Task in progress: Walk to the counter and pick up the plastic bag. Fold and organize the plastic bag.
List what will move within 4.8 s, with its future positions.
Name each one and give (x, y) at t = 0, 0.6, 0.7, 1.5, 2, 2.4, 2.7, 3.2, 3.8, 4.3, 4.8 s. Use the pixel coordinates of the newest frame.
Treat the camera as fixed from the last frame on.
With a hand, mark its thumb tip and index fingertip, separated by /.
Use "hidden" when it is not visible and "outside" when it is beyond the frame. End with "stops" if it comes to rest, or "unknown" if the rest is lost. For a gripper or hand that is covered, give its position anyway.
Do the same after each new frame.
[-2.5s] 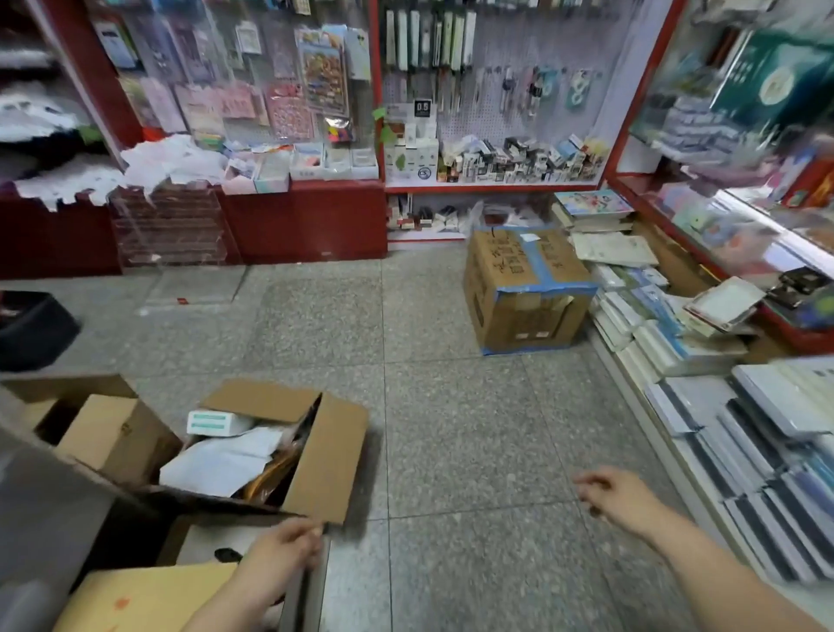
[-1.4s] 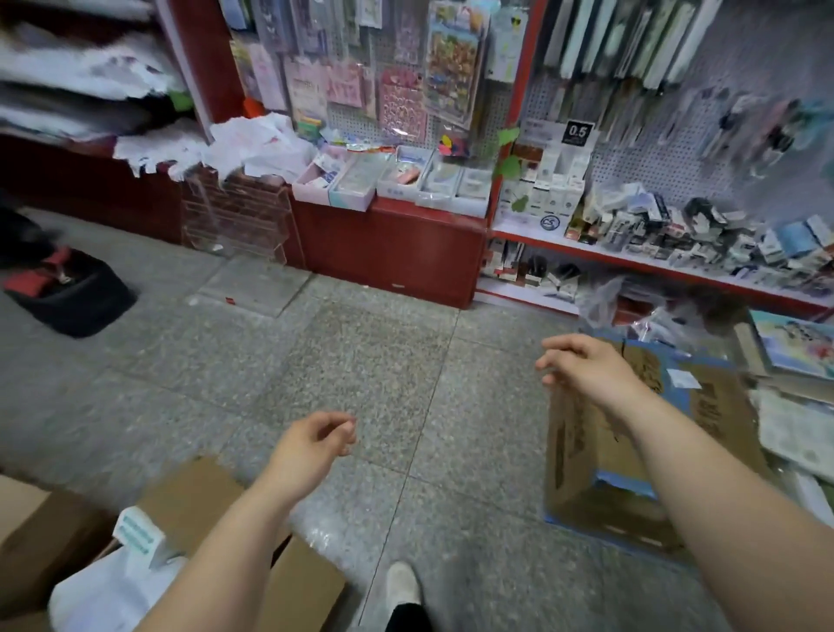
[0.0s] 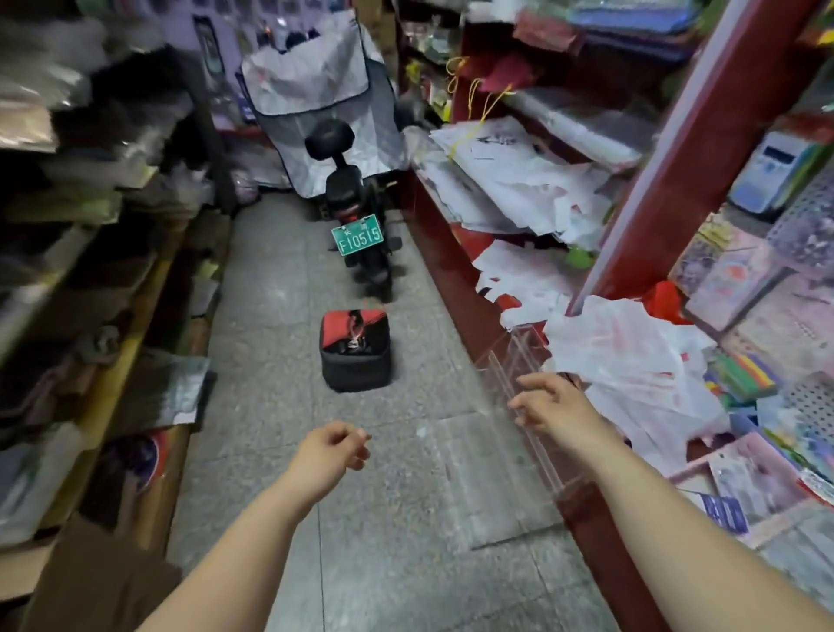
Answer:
left hand: (363, 425)/(371, 441) (376, 219)/(378, 223) (375, 212)/(376, 213) (423, 194)/(421, 190) (459, 194)/(460, 199) (475, 221)/(475, 224) (491, 252)/(493, 251) (489, 269)/(494, 270) (469, 265)/(482, 259) (472, 262)/(480, 265) (472, 263)/(477, 270)
right hand: (519, 399)/(513, 382) (448, 200)/(445, 194) (444, 193)/(441, 187) (480, 199)/(480, 204) (500, 206)/(504, 212) (506, 236)/(508, 240) (508, 267)/(510, 266) (504, 285)/(502, 277) (479, 285)/(486, 284) (473, 280)/(480, 279) (468, 271)/(479, 273)

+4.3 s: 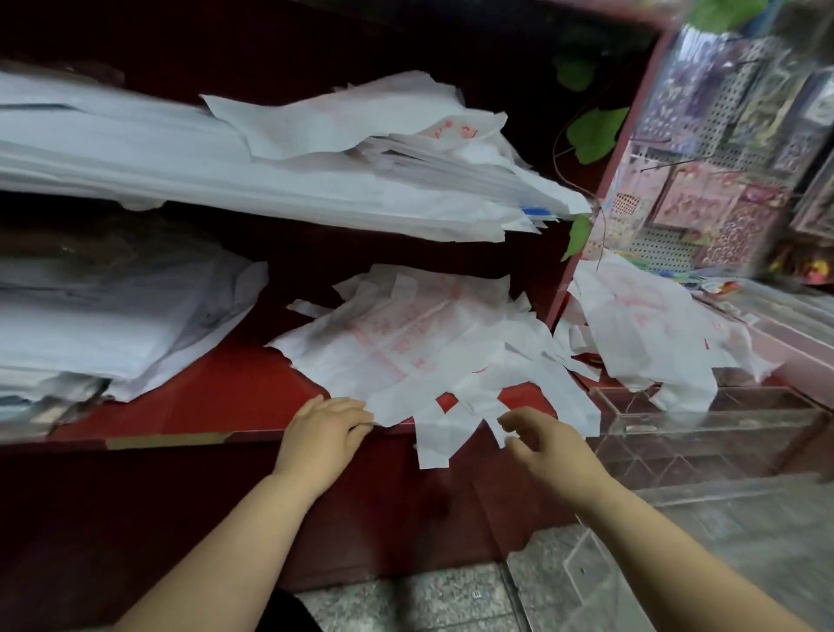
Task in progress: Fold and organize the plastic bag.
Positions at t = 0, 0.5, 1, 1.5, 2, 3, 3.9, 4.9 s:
white plastic bag with red print: (404, 332) (399, 340) (395, 346) (412, 358) (406, 356) (394, 352) (390, 367) (393, 387)
left hand: (377, 412)/(376, 400) (390, 413)/(378, 417) (368, 439)/(343, 410) (358, 431)/(365, 428) (358, 374)/(333, 411) (437, 417)/(408, 376) (332, 425)/(326, 419) (327, 468)/(343, 431)
right hand: (502, 430)/(492, 411) (400, 437)/(394, 416) (473, 402)/(452, 391) (487, 416)/(469, 404) (479, 370)/(478, 381) (474, 349)/(478, 337) (398, 448)/(395, 401) (468, 426)/(456, 421)

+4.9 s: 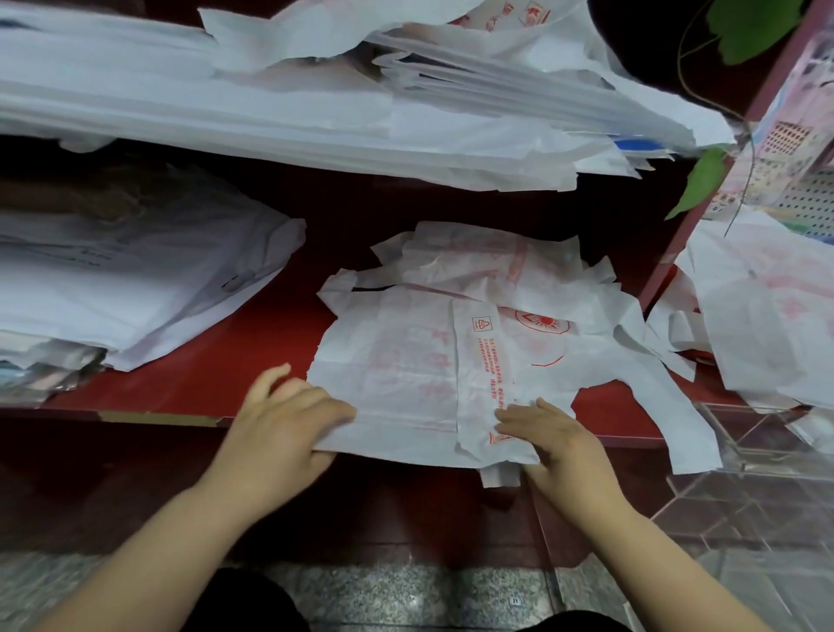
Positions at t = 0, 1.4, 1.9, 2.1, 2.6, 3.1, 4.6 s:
white plastic bag with red print: (417, 378) (406, 351) (394, 351) (395, 353) (400, 358) (383, 357) (347, 367)
left hand: (323, 471)/(348, 428) (442, 397)/(419, 426) (367, 383)/(338, 343) (337, 378)/(327, 382) (464, 427)/(463, 429) (448, 411)/(442, 412) (434, 364)/(431, 322)
right hand: (507, 441)/(493, 429) (525, 381)/(527, 343) (469, 378)/(460, 359) (485, 381)/(476, 375) (493, 342)/(490, 342) (473, 342)/(477, 342) (463, 418)/(442, 415)

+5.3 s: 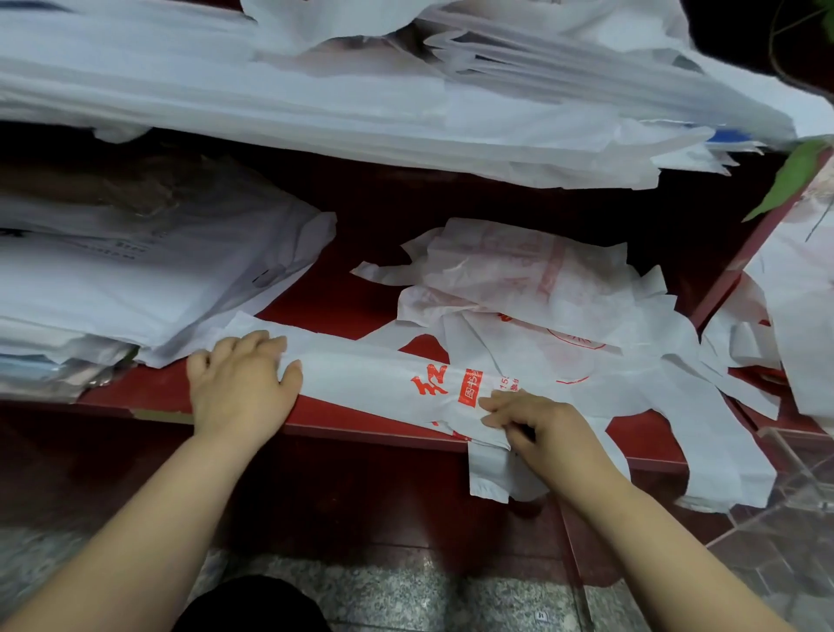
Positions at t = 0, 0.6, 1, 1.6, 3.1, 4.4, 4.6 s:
white plastic bag with red print: (371, 378) (355, 378) (357, 382) (350, 395) (493, 398) (470, 387) (466, 389)
left hand: (294, 349)/(284, 325) (448, 396)/(442, 344) (387, 409)/(371, 419) (320, 422)/(319, 424) (465, 386)/(452, 396) (464, 421)/(466, 422) (463, 422)/(464, 423)
right hand: (506, 425)/(483, 423) (514, 418)/(496, 426) (488, 439)/(487, 424) (509, 374)/(494, 365) (522, 400)/(530, 413) (492, 414)/(492, 377) (481, 445)/(467, 418)

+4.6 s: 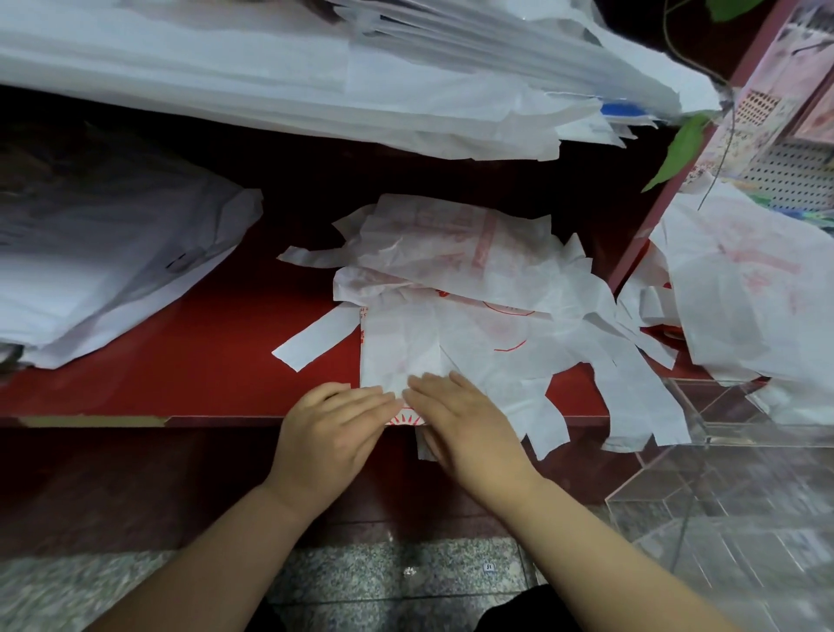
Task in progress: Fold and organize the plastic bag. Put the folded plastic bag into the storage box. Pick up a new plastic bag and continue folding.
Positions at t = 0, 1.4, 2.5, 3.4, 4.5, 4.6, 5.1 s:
white plastic bag with red print: (397, 365) (381, 376) (395, 372) (753, 358) (720, 409) (710, 422) (708, 410)
left hand: (392, 397)/(397, 398) (359, 379)/(363, 348) (368, 368)/(377, 363) (733, 338)/(728, 336) (725, 389)/(707, 375) (715, 383)/(703, 370) (700, 377)/(715, 389)
right hand: (414, 418)/(402, 393) (416, 353)/(420, 367) (399, 382)/(379, 376) (769, 441)/(759, 413) (766, 442)/(761, 405) (764, 442)/(762, 405) (772, 441)/(766, 402)

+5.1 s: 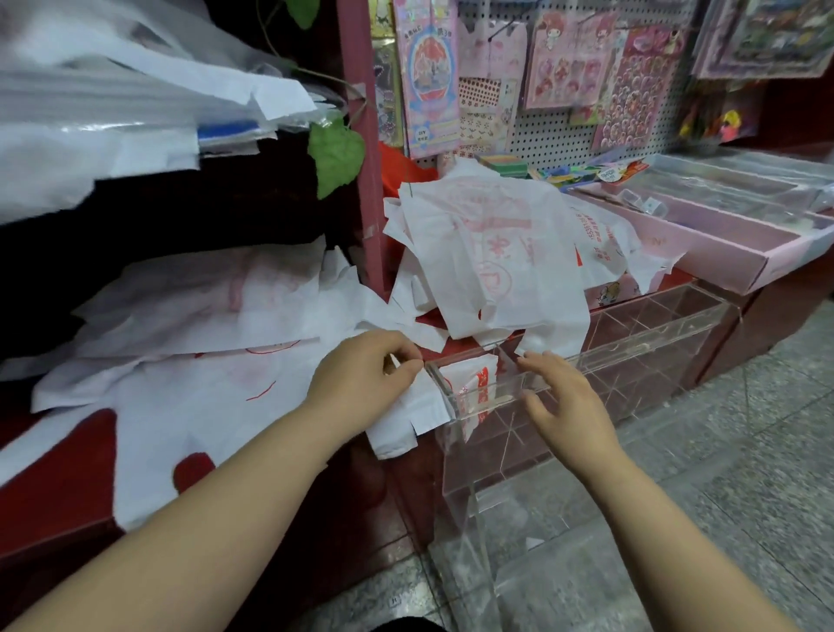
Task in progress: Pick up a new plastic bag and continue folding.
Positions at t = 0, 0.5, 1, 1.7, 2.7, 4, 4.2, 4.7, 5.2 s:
white plastic bag with red print: (208, 300) (208, 300) (201, 298) (153, 382) (128, 413) (131, 413) (141, 408) (136, 408) (54, 430)
left hand: (420, 357)/(424, 366) (153, 470)/(171, 485) (133, 458)/(178, 464) (126, 529)/(143, 500) (19, 544)/(1, 576) (39, 495)/(64, 460) (90, 511)/(97, 487) (50, 506)/(84, 493) outside
right hand: (522, 389)/(511, 354) (294, 387)/(290, 354) (286, 324)/(280, 322) (201, 499)/(197, 457) (223, 433)/(239, 421) (229, 390)/(238, 386) (248, 385)/(253, 376) (94, 495)/(188, 452) (132, 486)/(158, 454)

